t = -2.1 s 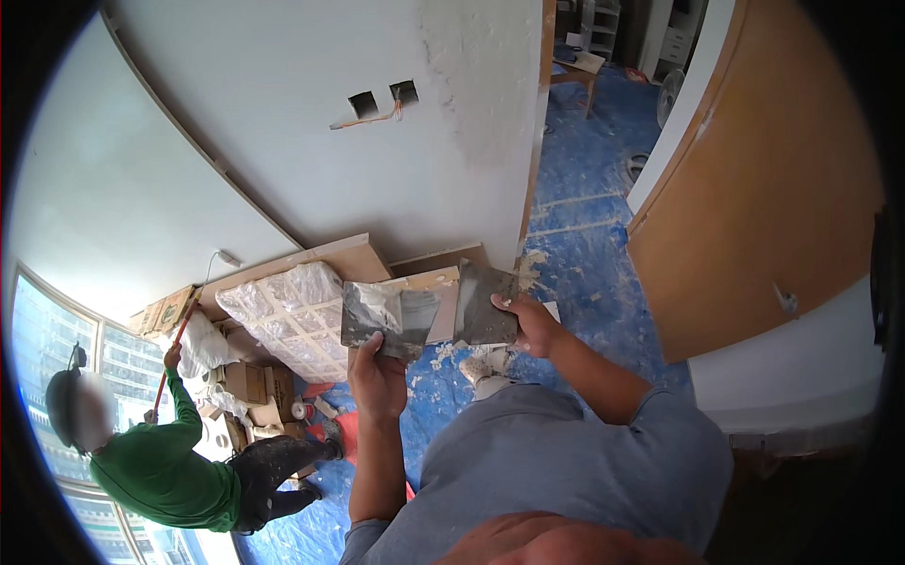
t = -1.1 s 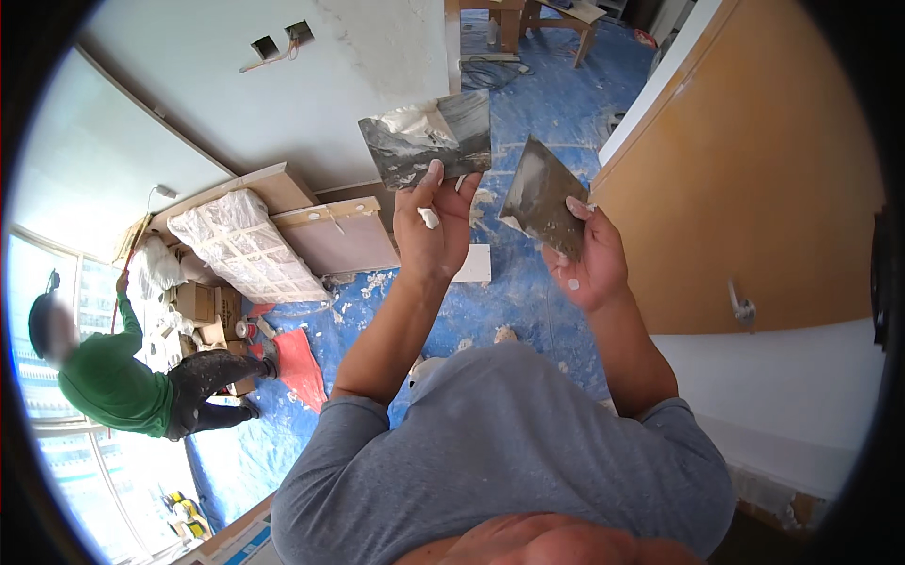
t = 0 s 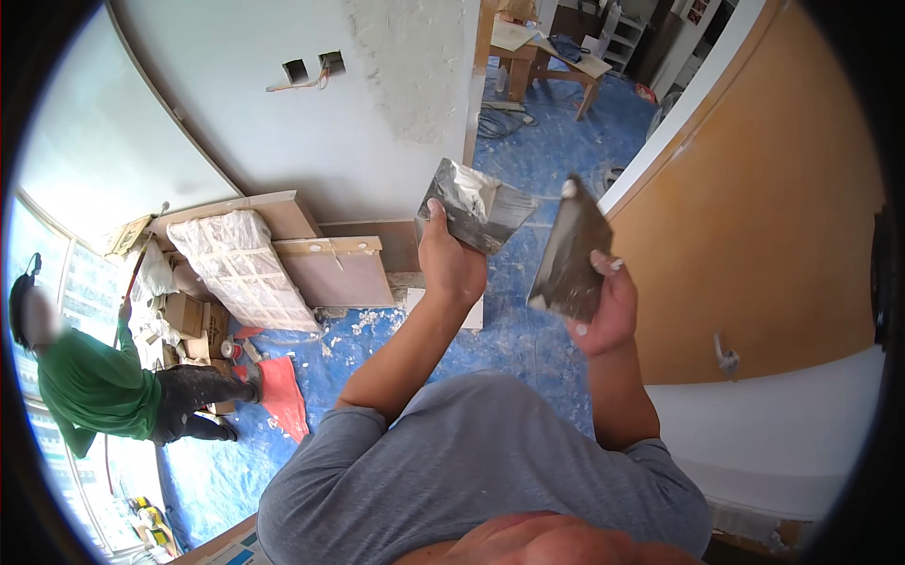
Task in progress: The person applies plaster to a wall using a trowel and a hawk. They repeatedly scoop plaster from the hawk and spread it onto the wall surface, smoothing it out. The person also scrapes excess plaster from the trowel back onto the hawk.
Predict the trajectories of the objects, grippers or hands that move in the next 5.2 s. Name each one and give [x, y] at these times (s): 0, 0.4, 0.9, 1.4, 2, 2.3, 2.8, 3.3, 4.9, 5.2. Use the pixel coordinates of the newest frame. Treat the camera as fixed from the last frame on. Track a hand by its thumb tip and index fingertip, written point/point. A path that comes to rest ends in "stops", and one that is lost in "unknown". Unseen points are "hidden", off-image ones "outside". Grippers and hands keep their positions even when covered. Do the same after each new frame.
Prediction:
plaster-smeared steel plate (hawk): [478, 206] [503, 238] [509, 251] [601, 288] [596, 217] [582, 131] [576, 83] [569, 62] [562, 75] [562, 78]
gray steel scraper blade (trowel): [571, 254] [558, 271] [603, 235] [635, 270] [635, 273] [639, 176] [615, 111] [591, 59] [521, 35] [523, 37]
left hand: [433, 201]/[453, 181] [461, 220]/[488, 213] [475, 222]/[506, 219] [584, 261]/[599, 266] [579, 193]/[597, 199] [560, 122]/[570, 122] [565, 87]/[567, 80] [565, 68]/[561, 62] [571, 85]/[554, 79] [571, 88]/[557, 84]
right hand: [596, 252]/[575, 231] [541, 264]/[544, 238] [599, 237]/[593, 214] [646, 285]/[636, 269] [645, 264]/[630, 254] [652, 171]/[640, 161] [624, 106]/[615, 103] [598, 53]/[588, 54] [525, 26]/[513, 30] [527, 29]/[515, 32]

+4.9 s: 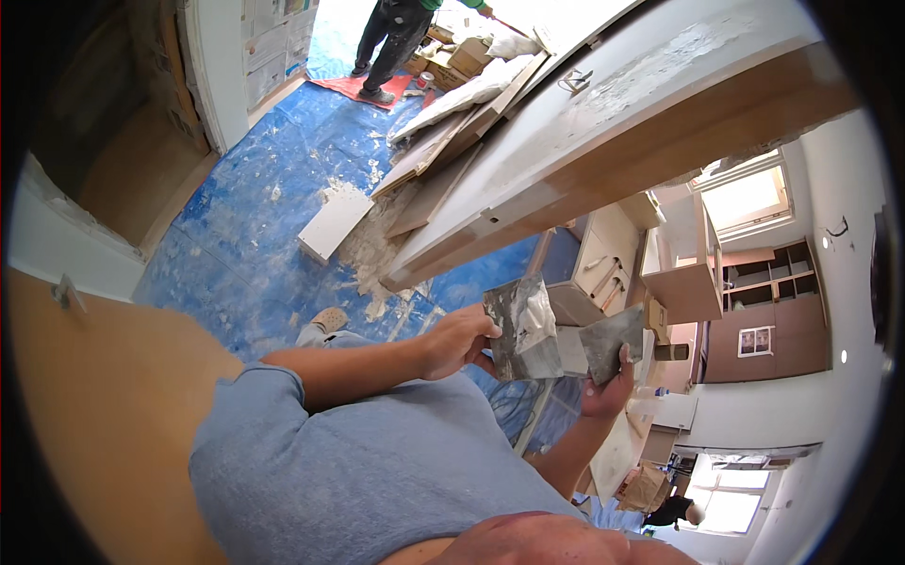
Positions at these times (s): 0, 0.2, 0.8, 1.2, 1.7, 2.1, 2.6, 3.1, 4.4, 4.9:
plaster-smeared steel plate (hawk): [522, 329] [515, 323] [508, 313] [511, 308] [512, 302] [507, 293] [492, 200] [461, 180] [433, 185] [394, 169]
gray steel scraper blade (trowel): [612, 345] [607, 338] [596, 329] [595, 326] [595, 323] [595, 320] [559, 294] [586, 277] [628, 153] [611, 66]
left hand: [498, 329]/[518, 316] [491, 325]/[508, 315] [485, 314]/[497, 306] [486, 310]/[499, 302] [488, 304]/[501, 298] [486, 299]/[499, 288] [483, 233]/[487, 201] [434, 142]/[466, 154] [432, 144]/[456, 163] [396, 140]/[407, 160]
right hand: [626, 349]/[622, 337] [621, 344]/[617, 330] [613, 334]/[607, 320] [612, 330]/[606, 316] [613, 327]/[607, 313] [614, 323]/[608, 309] [583, 301]/[572, 286] [610, 286]/[611, 270] [655, 168]/[640, 153] [622, 68]/[610, 62]

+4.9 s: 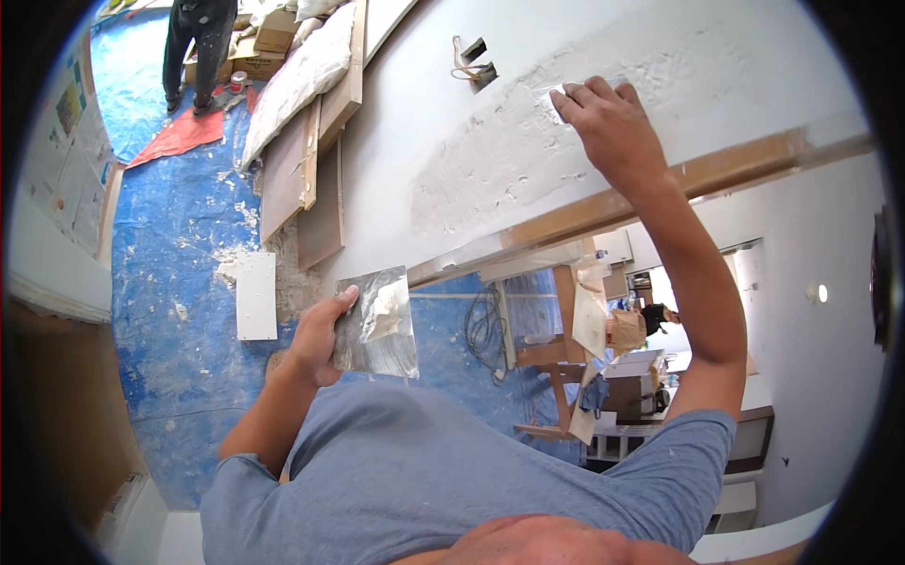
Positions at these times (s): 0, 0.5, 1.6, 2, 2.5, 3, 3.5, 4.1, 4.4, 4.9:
plaster-smeared steel plate (hawk): [376, 323] [357, 310] [428, 264] [438, 239] [388, 250] [407, 279] [430, 291] [496, 267] [483, 248] [503, 317]
gray steel scraper blade (trowel): [568, 103] [575, 97] [553, 196] [509, 239] [601, 82] [606, 94] [634, 162] [588, 310] [537, 279] [505, 342]
left hand: [351, 289]/[375, 300] [335, 276]/[361, 287] [406, 219]/[425, 237] [416, 190]/[434, 210] [357, 217]/[378, 227] [378, 245]/[399, 257] [405, 253]/[421, 267] [460, 233]/[488, 241] [447, 212]/[474, 218] [487, 334]/[514, 299]
right hand: [587, 111]/[563, 93] [564, 118]/[551, 99] [569, 233]/[540, 199] [539, 280]/[490, 256] [605, 95]/[583, 75] [608, 112]/[591, 89] [635, 192]/[618, 156] [567, 329]/[583, 292] [547, 302]/[545, 275] [522, 343]/[503, 330]

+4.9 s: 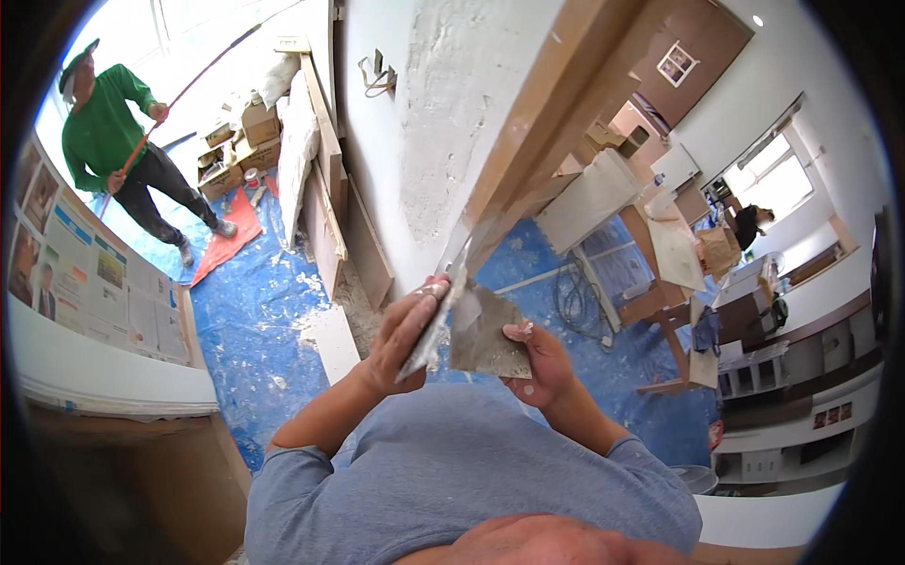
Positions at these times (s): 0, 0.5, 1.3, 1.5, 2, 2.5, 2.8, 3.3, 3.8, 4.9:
plaster-smeared steel plate (hawk): [436, 314] [542, 349] [429, 324] [401, 332] [361, 345] [367, 338] [375, 331] [386, 329] [390, 332] [524, 333]
gray steel scraper blade (trowel): [489, 332] [572, 352] [500, 124] [404, 87] [422, 57] [456, 84] [488, 126] [432, 39] [480, 79] [572, 347]
left hand: [433, 335]/[432, 294] [528, 371]/[554, 345] [432, 355]/[424, 327] [405, 361]/[398, 333] [364, 372]/[362, 345] [368, 365]/[365, 339] [374, 357]/[372, 331] [384, 357]/[385, 330] [390, 360]/[389, 331] [508, 319]/[518, 313]
right hand: [510, 328]/[485, 319] [580, 342]/[547, 331] [578, 126]/[537, 108] [448, 53]/[415, 57] [426, 58]/[438, 60] [467, 85]/[456, 76] [503, 139]/[485, 121] [449, 23]/[438, 22] [499, 72]/[481, 62] [572, 352]/[568, 333]

